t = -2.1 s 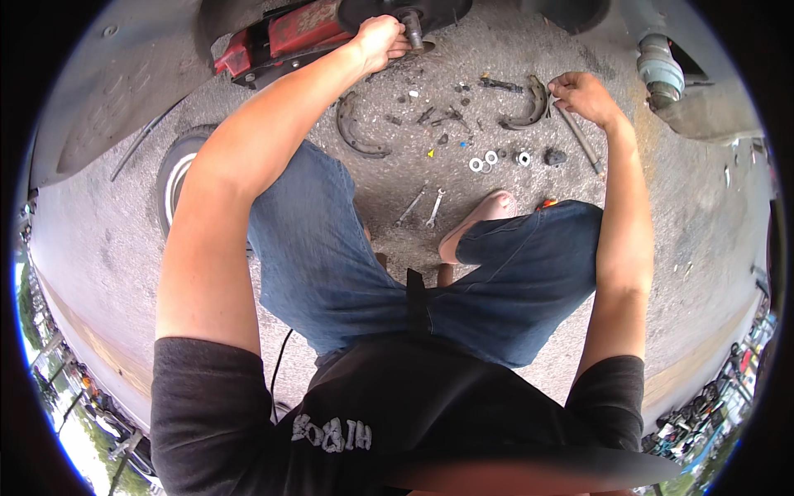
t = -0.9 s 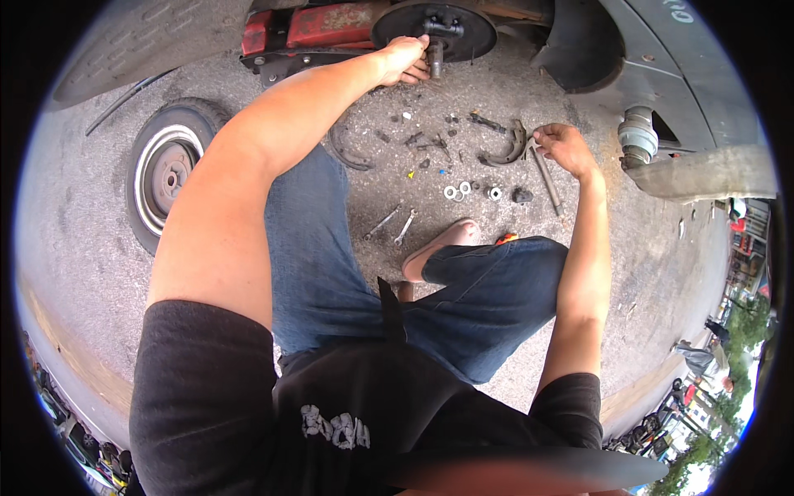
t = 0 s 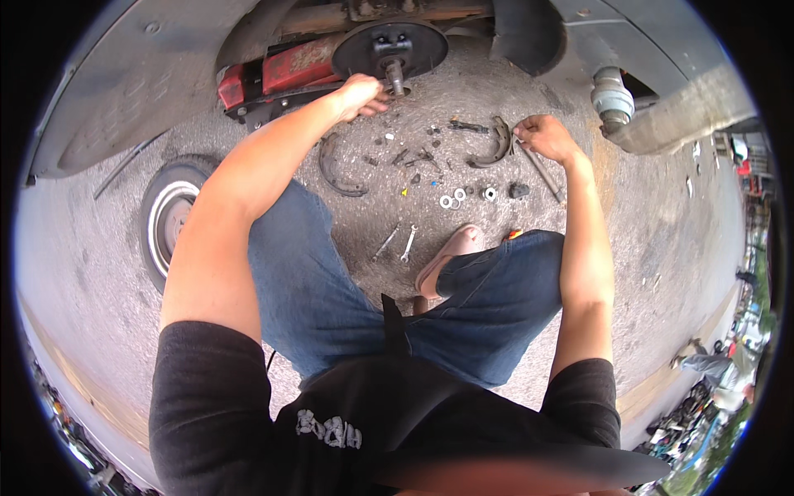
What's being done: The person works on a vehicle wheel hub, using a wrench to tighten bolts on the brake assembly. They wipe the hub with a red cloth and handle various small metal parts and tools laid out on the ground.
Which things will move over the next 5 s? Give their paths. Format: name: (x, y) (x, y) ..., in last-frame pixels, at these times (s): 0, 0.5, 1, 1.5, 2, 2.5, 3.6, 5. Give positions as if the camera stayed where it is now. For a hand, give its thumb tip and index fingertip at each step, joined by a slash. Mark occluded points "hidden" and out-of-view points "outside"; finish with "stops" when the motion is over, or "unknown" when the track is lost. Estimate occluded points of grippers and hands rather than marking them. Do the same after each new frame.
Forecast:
left hand: (381, 86)/(385, 94) (325, 142)/(319, 134) (336, 139)/(326, 132) (338, 137)/(328, 131) (380, 110)/(368, 97) (384, 92)/(371, 88) (373, 89)/(370, 96) (376, 91)/(371, 97)
right hand: (516, 132)/(520, 131) (516, 134)/(520, 134) (518, 136)/(521, 134) (517, 136)/(520, 135) (506, 159)/(511, 149) (502, 173)/(511, 164) (471, 155)/(469, 146) (413, 153)/(407, 149)

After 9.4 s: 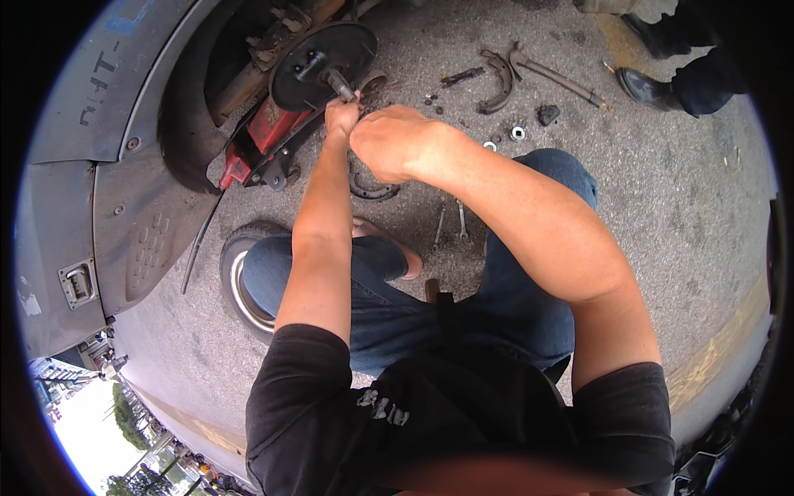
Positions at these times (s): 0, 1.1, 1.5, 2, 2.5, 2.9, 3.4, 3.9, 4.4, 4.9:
right hand: (387, 156)/(385, 154) (388, 156)/(384, 155) (388, 156)/(385, 155) (390, 156)/(387, 155) (389, 156)/(386, 155) (387, 158)/(383, 154) (387, 157)/(385, 155) (386, 157)/(383, 156) (392, 156)/(391, 153) (471, 138)/(475, 125)

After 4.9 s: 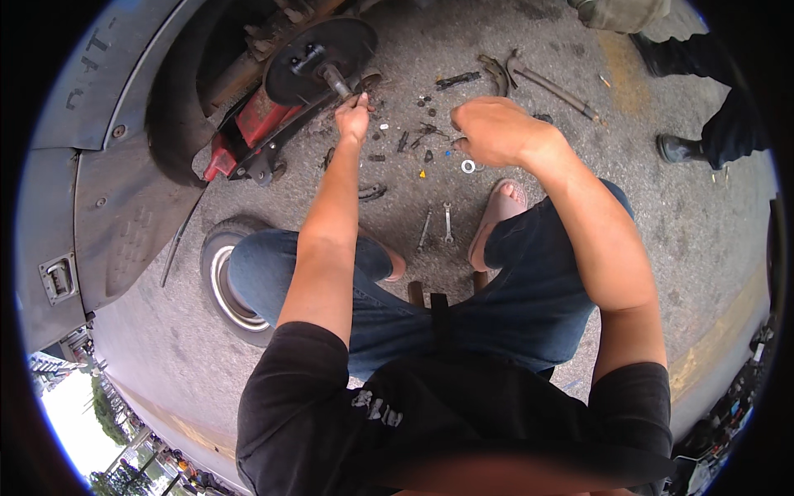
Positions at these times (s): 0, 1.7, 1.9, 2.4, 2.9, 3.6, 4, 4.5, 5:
red cloth: (612, 282) (612, 282) (612, 282) (549, 278) (668, 256) (604, 211) (601, 155) (598, 123) (538, 184)
left hand: (364, 95)/(369, 98) (361, 100)/(346, 97) (376, 104)/(362, 107) (514, 33)/(537, 81) (703, 218)/(682, 203) (607, 169)/(613, 176) (591, 126)/(608, 136) (595, 122)/(617, 131) (566, 87)/(579, 107)
right hand: (467, 144)/(471, 131) (595, 92)/(591, 84) (657, 137)/(653, 130) (551, 287)/(565, 284) (684, 246)/(671, 228) (625, 191)/(614, 183) (614, 139)/(615, 136) (618, 118)/(626, 126) (563, 140)/(550, 134)

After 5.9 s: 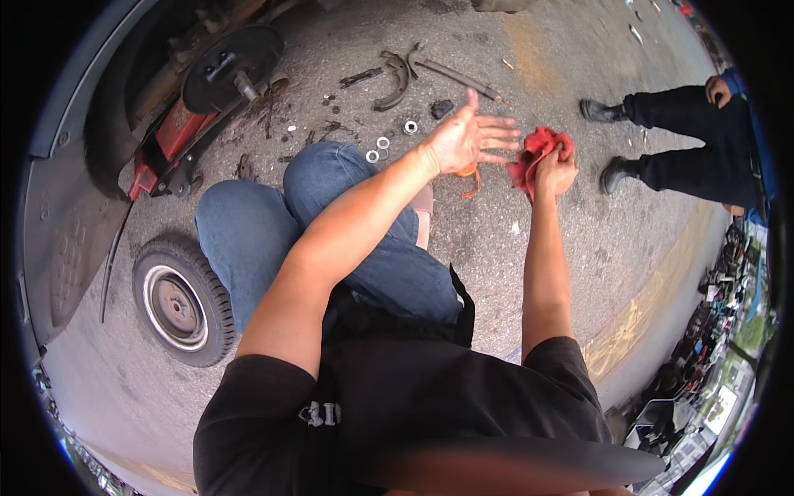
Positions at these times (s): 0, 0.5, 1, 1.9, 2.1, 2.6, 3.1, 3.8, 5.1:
red cloth: (538, 157) (470, 249) (468, 247) hidden hidden hidden hidden hidden hidden
left hand: (468, 89)/(516, 127) (486, 112)/(493, 122) (415, 52)/(407, 51) (272, 167)/(269, 158) (268, 171)/(257, 167) (265, 167)/(256, 168) (268, 163)/(258, 166) (258, 174)/(249, 177) (270, 157)/(260, 158)
right hand: (558, 145)/(562, 153) (474, 244)/(499, 249) (470, 244)/(481, 244) (405, 36)/(413, 28) (370, 96)/(378, 80) (392, 76)/(399, 62) (408, 67)/(414, 59) (394, 69)/(400, 59) (370, 118)/(381, 109)

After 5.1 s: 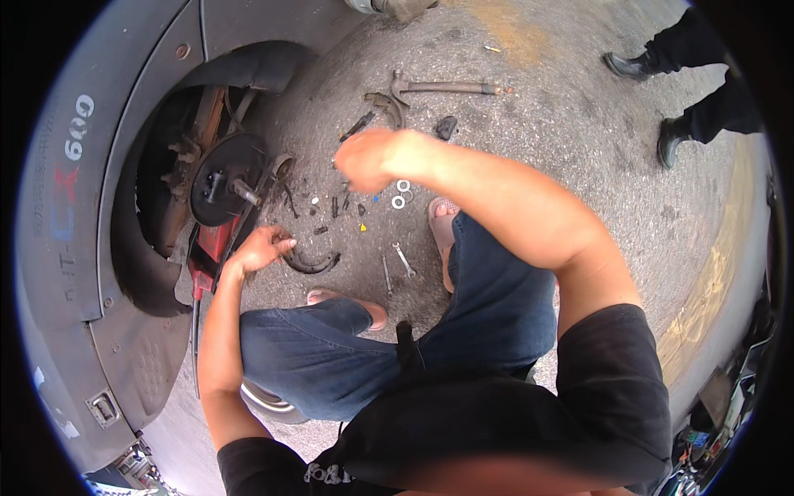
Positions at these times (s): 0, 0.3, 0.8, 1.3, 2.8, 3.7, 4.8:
left hand: (295, 243)/(289, 245) (288, 256)/(283, 258) (283, 263)/(280, 266) (287, 254)/(281, 259) (284, 262)/(282, 262) (291, 250)/(287, 250) (284, 255)/(282, 257)
right hand: (358, 185)/(367, 170) (338, 191)/(339, 185) (329, 191)/(325, 182) (338, 180)/(335, 175) (335, 197)/(342, 177) (362, 162)/(372, 142) (378, 117)/(389, 101)

